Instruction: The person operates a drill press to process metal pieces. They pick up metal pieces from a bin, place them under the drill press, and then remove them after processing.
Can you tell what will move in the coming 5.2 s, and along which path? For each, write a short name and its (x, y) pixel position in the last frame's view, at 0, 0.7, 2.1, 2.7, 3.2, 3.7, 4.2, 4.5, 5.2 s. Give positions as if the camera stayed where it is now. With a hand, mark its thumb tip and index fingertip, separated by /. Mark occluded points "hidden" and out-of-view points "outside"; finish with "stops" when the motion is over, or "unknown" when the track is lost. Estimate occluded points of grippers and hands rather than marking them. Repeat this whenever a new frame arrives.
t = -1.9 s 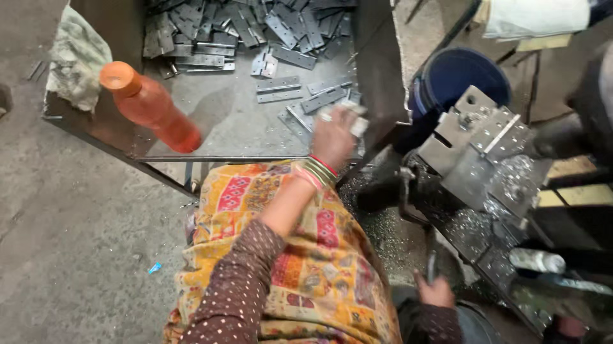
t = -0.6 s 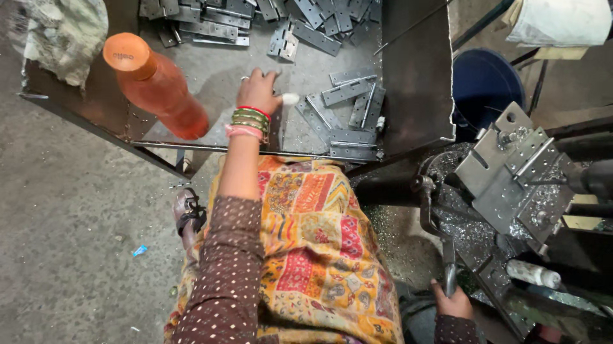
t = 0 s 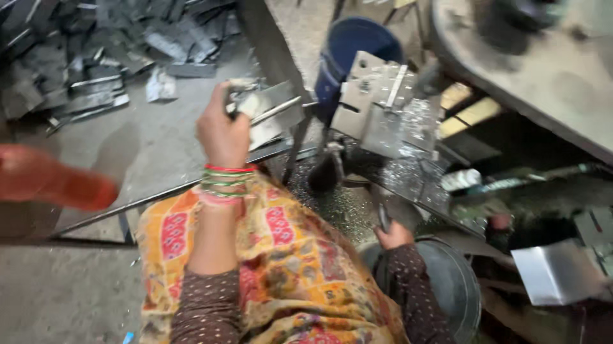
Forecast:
steel butt hinge: (395, 86) (395, 86) (400, 82) (401, 72) hidden hidden hidden hidden hidden
steel butt hinge: (271, 113) (379, 130) (392, 122) (388, 111) (393, 106) (399, 98) (401, 85) (392, 125) (383, 123)
metal drill press lever handle: (383, 216) (374, 211) (375, 211) (377, 211) (376, 211) (374, 214) (366, 215) (378, 212) (378, 211)
left hand: (248, 107)/(236, 90) (383, 155)/(371, 125) (380, 140)/(378, 140) (376, 138)/(374, 131) (381, 137)/(379, 130) (382, 132)/(381, 128) (384, 115)/(382, 115) (372, 170)/(371, 161) (386, 141)/(390, 123)
right hand: (373, 225)/(385, 224) (366, 227)/(377, 231) (365, 226)/(374, 228) (358, 227)/(368, 228) (359, 229)/(370, 227) (357, 226)/(374, 217) (366, 224)/(377, 219) (368, 227)/(380, 232) (369, 226)/(382, 228)

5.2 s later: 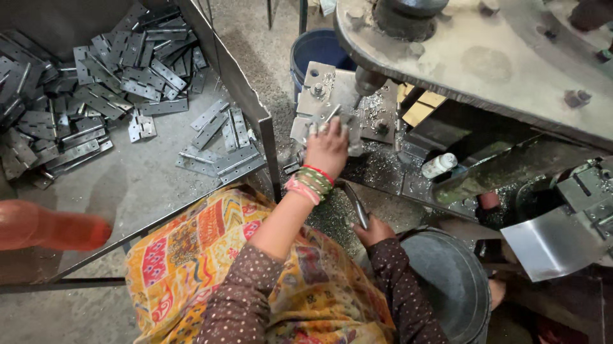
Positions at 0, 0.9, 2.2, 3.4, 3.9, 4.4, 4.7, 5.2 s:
steel butt hinge: (332, 122) (345, 120) (342, 93) hidden (355, 80) stops
steel butt hinge: (210, 130) (210, 130) (210, 130) hidden hidden hidden hidden (209, 108)
metal drill press lever handle: (359, 209) (357, 211) (355, 208) (332, 207) (341, 198) (349, 189) (372, 197) (386, 202)
left hand: (343, 139)/(343, 121) (343, 146)/(340, 138) (340, 135)/(339, 131) (329, 202)/(330, 188) unknown
right hand: (351, 226)/(366, 226) (348, 225)/(360, 219) (344, 227)/(356, 225) (335, 222)/(347, 212) (353, 197)/(360, 197) (363, 192)/(363, 200) (379, 211)/(384, 212) (388, 222)/(402, 215)

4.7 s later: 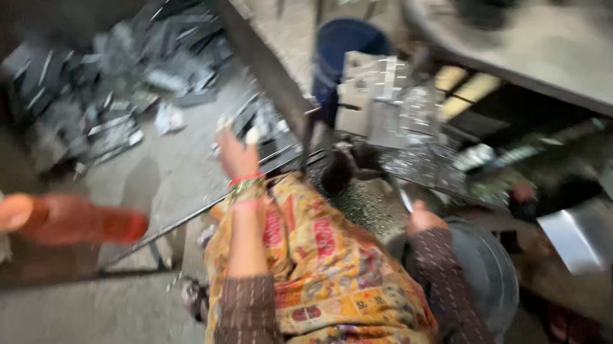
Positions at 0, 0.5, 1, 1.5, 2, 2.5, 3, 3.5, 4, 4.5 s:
steel butt hinge: hidden (242, 112) (240, 111) (322, 119) (379, 125) (364, 115) (387, 119) (388, 115) (387, 104) (387, 104)
metal drill press lever handle: (403, 198) (417, 203) (413, 205) (398, 200) (392, 197) (391, 197) (391, 200) (382, 209) (388, 210) (391, 201)
left hand: (254, 136)/(232, 124) (247, 118)/(241, 108) (228, 121)/(223, 111) (312, 122)/(300, 110) (368, 138)/(374, 119) (364, 137)/(360, 116) (388, 146)/(382, 132) (386, 142)/(381, 128) (385, 130)/(381, 121) (383, 129)/(381, 121)
right hand: (411, 212)/(415, 213) (421, 223)/(434, 216) (417, 225)/(428, 220) (408, 220)/(412, 213) (403, 215)/(406, 210) (402, 216)/(405, 212) (397, 220)/(404, 215) (385, 217)/(394, 214) (379, 220)/(388, 219) (381, 218)/(391, 221)

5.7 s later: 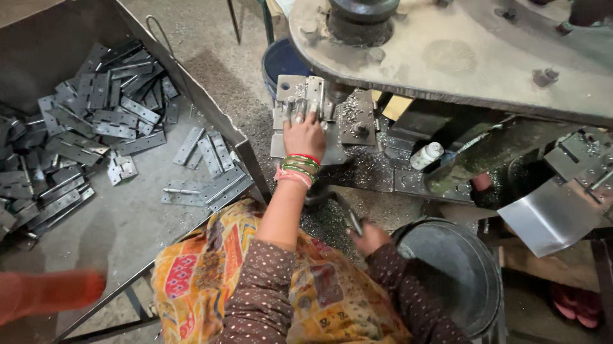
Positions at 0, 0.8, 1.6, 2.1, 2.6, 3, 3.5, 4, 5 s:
steel butt hinge: (317, 97) (330, 171) (318, 140) (323, 134) (324, 133) (323, 134) (322, 131) (320, 119) (320, 96)
left hand: (317, 130)/(317, 129) (323, 187)/(325, 172) (317, 158)/(305, 139) (325, 155)/(317, 142) (325, 161)/(320, 153) (324, 159)/(320, 152) (321, 158)/(318, 151) (321, 148)/(320, 144) (321, 126)/(320, 123)

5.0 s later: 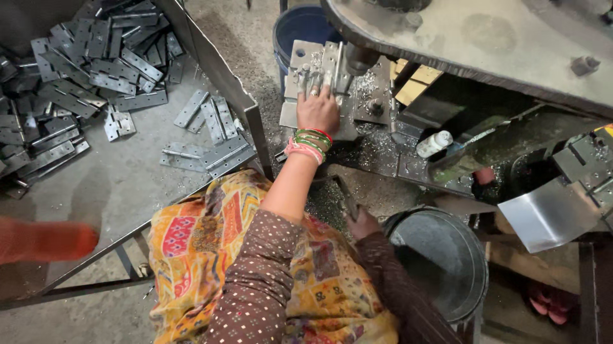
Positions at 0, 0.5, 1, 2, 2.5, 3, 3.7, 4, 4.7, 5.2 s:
steel butt hinge: (335, 69) (337, 64) (337, 64) (337, 64) (337, 64) (336, 56) hidden hidden hidden hidden
steel butt hinge: (219, 119) (219, 119) (218, 112) (262, 107) (335, 114) (334, 105) (334, 92) (338, 80) (337, 69) (336, 120)
metal drill press lever handle: (350, 203) (368, 195) (381, 195) (359, 197) (358, 190) (346, 201) (347, 199) (352, 200) (347, 203) (353, 193)
left hand: (331, 102)/(330, 98) (292, 131)/(284, 111) (231, 127)/(209, 112) (245, 115)/(229, 101) (338, 146)/(329, 134) (332, 133)/(327, 122) (329, 128)/(328, 126) (334, 115)/(333, 113) (329, 101)/(328, 97) (333, 151)/(330, 140)
right hand: (344, 211)/(355, 207) (357, 209)/(373, 203) (375, 212)/(388, 211) (354, 210)/(369, 207) (350, 207)/(367, 204) (351, 205)/(362, 199) (345, 209)/(356, 201) (347, 210)/(359, 208) (350, 209)/(361, 201) (347, 210)/(363, 211)

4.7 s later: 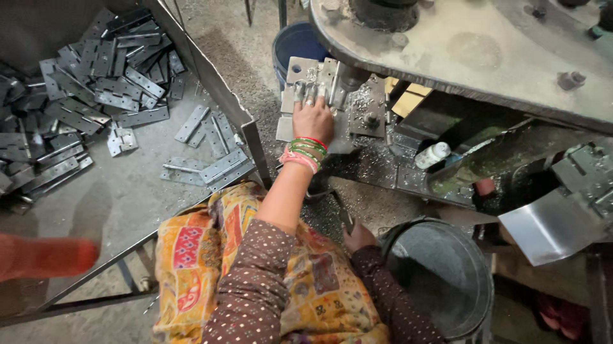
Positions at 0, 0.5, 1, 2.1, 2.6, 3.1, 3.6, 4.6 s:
steel butt hinge: (332, 83) (333, 134) (334, 127) (331, 125) (330, 120) (330, 108) (333, 90) (327, 78)
metal drill press lever handle: (346, 215) (352, 205) (353, 206) (352, 205) (344, 211) (344, 214) (346, 213) (368, 202)
left hand: (324, 114)/(324, 111) (329, 164)/(326, 154) (340, 136)/(334, 133) (333, 149)/(327, 138) (327, 148)/(322, 141) (326, 138)/(323, 134) (332, 127)/(330, 126) (246, 146)/(244, 126)
right hand: (349, 222)/(360, 213) (345, 222)/(362, 224) (345, 220)/(362, 220) (346, 221)/(362, 222) (342, 223)/(353, 213) (345, 221)/(356, 213) (347, 222)/(359, 215) (361, 221)/(376, 218)

